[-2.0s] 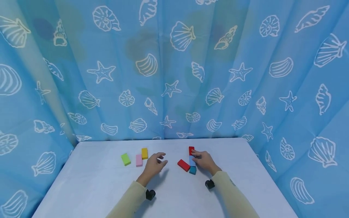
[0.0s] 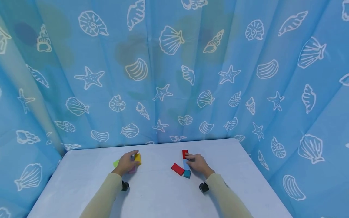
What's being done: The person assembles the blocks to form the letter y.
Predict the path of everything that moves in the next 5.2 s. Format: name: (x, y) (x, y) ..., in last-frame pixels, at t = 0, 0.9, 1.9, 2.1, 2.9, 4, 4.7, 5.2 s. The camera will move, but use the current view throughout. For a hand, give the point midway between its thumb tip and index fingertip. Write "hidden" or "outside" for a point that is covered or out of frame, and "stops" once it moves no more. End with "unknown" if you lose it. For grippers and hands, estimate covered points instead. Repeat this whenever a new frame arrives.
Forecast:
yellow block: (139, 159) (141, 158) (156, 161) (157, 161) (166, 161) (168, 159) stops
left hand: (143, 155) (146, 154) (160, 157) (161, 158) (168, 158) (171, 158) stops

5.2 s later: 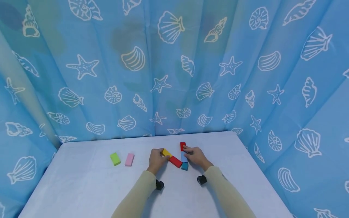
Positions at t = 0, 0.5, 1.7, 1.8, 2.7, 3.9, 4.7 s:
pink block: (130, 159) (130, 159) (130, 159) (130, 159) (130, 159) (133, 160) (136, 162)
left hand: (169, 151) (169, 151) (155, 149) (153, 148) (144, 147) (138, 154) (141, 158)

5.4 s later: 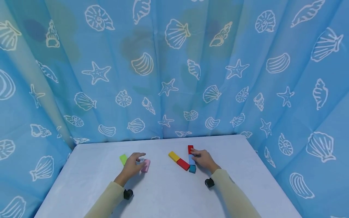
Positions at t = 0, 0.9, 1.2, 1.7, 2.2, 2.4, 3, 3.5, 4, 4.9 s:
pink block: (146, 166) (150, 167) (156, 171) (167, 175) (178, 181) (182, 182) (190, 182) (192, 179) stops
left hand: (150, 157) (155, 163) (160, 167) (171, 173) (183, 178) (187, 179) (194, 179) (195, 177) stops

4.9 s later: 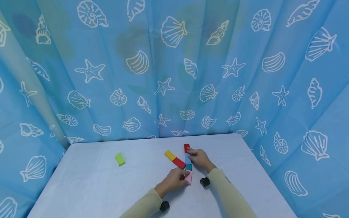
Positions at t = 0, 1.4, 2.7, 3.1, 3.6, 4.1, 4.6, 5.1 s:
lime green block: (120, 159) (120, 159) (120, 159) (121, 160) (134, 167) (154, 177) (169, 187) (179, 194)
left hand: (192, 175) (174, 165) (126, 154) (127, 157) (140, 163) (160, 173) (176, 183) (186, 191)

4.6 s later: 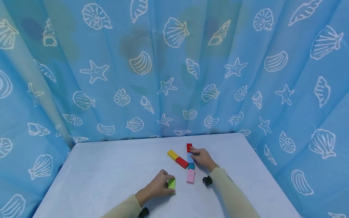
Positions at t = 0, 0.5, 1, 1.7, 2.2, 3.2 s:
lime green block: (172, 185) (182, 193) (186, 193) (189, 192) stops
left hand: (179, 182) (189, 190) (193, 190) (194, 189) (193, 187) (192, 187)

